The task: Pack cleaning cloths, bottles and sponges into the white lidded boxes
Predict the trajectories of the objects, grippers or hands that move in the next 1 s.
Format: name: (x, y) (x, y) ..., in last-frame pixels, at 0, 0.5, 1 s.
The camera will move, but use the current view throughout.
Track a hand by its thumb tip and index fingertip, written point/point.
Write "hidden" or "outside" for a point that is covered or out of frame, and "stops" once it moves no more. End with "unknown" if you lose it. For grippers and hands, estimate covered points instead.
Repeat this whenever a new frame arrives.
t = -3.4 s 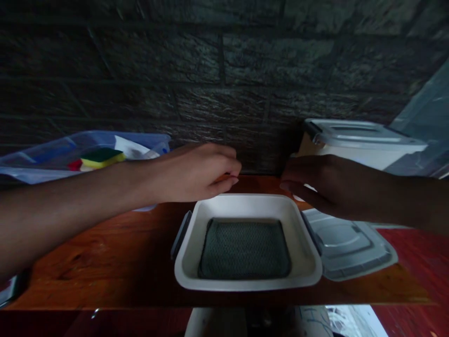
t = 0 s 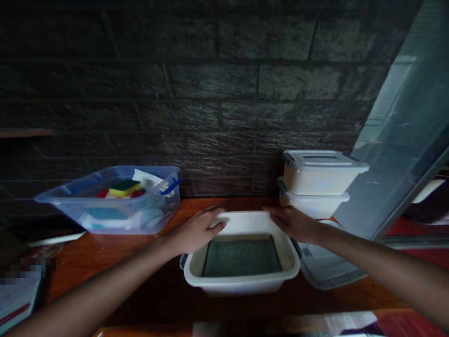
left hand: (225, 223)/(228, 214) (227, 217)/(233, 215) (198, 200)/(207, 197)
right hand: (272, 217)/(262, 210) (276, 210)/(264, 207) (255, 197)/(251, 194)

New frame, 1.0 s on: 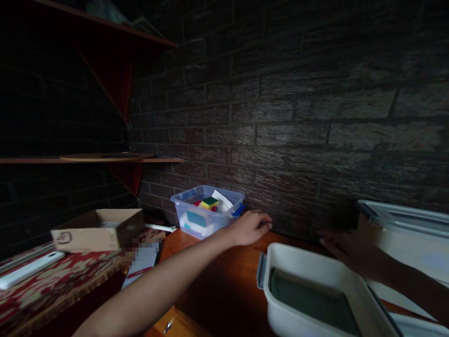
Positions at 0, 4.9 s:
left hand: (270, 226)/(275, 225) (223, 191)/(223, 188)
right hand: (324, 239)/(317, 235) (224, 209)/(225, 213)

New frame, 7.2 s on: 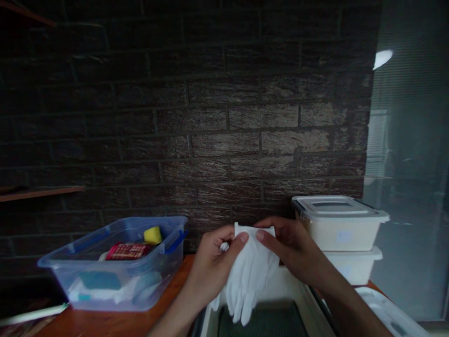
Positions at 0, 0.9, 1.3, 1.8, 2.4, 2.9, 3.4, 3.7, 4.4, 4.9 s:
white fabric glove: (249, 270) (253, 260) (255, 264) (255, 263) (255, 262) (255, 247) (263, 264) (265, 262) (264, 260) (258, 265)
white fabric glove: (217, 300) (217, 245) (217, 247) (216, 246) (215, 246) (221, 267) (223, 298) stops
left hand: (249, 236)/(249, 246) (238, 234)/(241, 245) (238, 234)/(241, 229) (238, 233)/(241, 230) (236, 230)/(238, 231) (229, 224)/(229, 232) (249, 236)/(253, 246) (242, 233)/(240, 256) (237, 233)/(234, 256) (239, 231)/(236, 252)
right hand: (261, 234)/(256, 235) (266, 235)/(256, 237) (267, 234)/(267, 249) (266, 233)/(256, 233) (271, 225)/(271, 240) (276, 215)/(280, 236) (270, 220)/(274, 239) (273, 217)/(275, 233) (276, 215)/(282, 234) (271, 220)/(279, 240)

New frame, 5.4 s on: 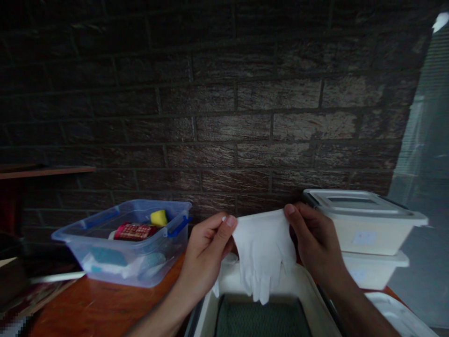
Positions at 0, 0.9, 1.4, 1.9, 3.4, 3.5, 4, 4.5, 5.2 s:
white fabric glove: (263, 251) (267, 249) (268, 258) (263, 249) (262, 241) (263, 238) (261, 234) (270, 251) (264, 237)
white fabric glove: (217, 284) (218, 285) (221, 298) (221, 296) (225, 290) (228, 287) (225, 272) (235, 289) (227, 277)
left hand: (238, 220)/(232, 245) (238, 220)/(236, 243) (251, 230)/(253, 244) (248, 224)/(249, 242) (253, 228)/(258, 228) (251, 227)/(258, 234) (241, 216)/(241, 234) (261, 236)/(265, 239) (248, 222)/(247, 239)
right hand: (284, 210)/(291, 234) (291, 206)/(300, 232) (284, 209)/(295, 235) (272, 216)/(272, 235) (272, 214)/(274, 235) (276, 211)/(279, 234) (287, 204)/(290, 228) (272, 217)/(271, 237) (282, 207)/(283, 227)

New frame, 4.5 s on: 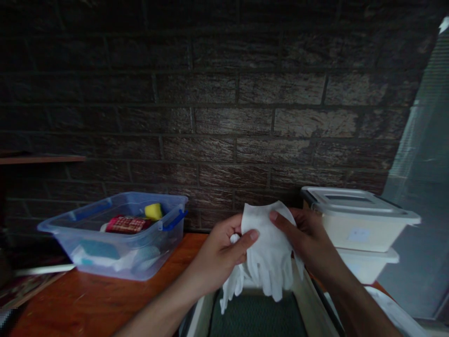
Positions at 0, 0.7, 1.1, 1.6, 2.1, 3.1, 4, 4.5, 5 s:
white fabric glove: (269, 246) (263, 232) (266, 226) (262, 241) (260, 242) (260, 231) (253, 227) (263, 220) (269, 230)
white fabric glove: (232, 284) (225, 271) (223, 264) (230, 289) (229, 286) (225, 273) (223, 277) (234, 284) (230, 286)
left hand: (261, 231)/(264, 235) (247, 218)/(246, 234) (241, 214)/(239, 235) (252, 221)/(249, 238) (247, 217)/(248, 232) (244, 215)/(240, 231) (239, 209)/(239, 225) (260, 229)/(259, 226) (262, 237)/(269, 246)
right hand: (272, 213)/(270, 232) (282, 203)/(282, 223) (284, 202)/(284, 221) (280, 205)/(279, 228) (277, 208)/(279, 231) (276, 207)/(276, 223) (287, 200)/(283, 232) (261, 227)/(263, 241) (270, 220)/(281, 244)

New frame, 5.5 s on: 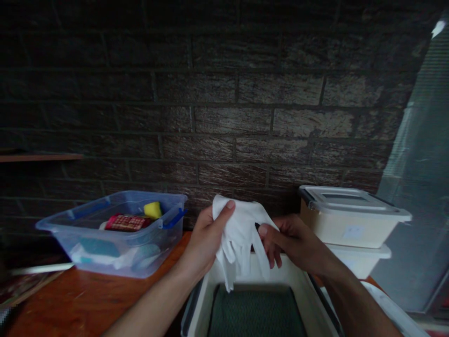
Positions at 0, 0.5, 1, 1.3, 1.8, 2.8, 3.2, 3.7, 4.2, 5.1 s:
white fabric glove: (241, 229) (234, 223) (226, 212) (216, 208) (236, 226) (227, 220) (213, 215) (242, 226) (229, 214) (232, 213)
white fabric glove: (227, 271) (216, 267) (210, 257) (212, 251) (218, 276) (218, 273) (211, 267) (225, 270) (211, 257) (223, 271)
left hand: (237, 203)/(239, 211) (226, 200)/(233, 204) (210, 192)/(216, 196) (208, 190)/(212, 194) (227, 203)/(231, 207) (216, 196)/(220, 198) (203, 189)/(207, 192) (225, 207)/(231, 205) (214, 195)/(219, 198) (222, 206)/(229, 203)
right hand: (261, 228)/(261, 252) (260, 239)/(249, 238) (269, 245)/(262, 259) (275, 251)/(272, 265) (260, 240)/(259, 254) (257, 254)/(259, 263) (262, 256)/(261, 262) (252, 267)/(254, 267) (267, 246)/(276, 257) (254, 255)/(245, 248)

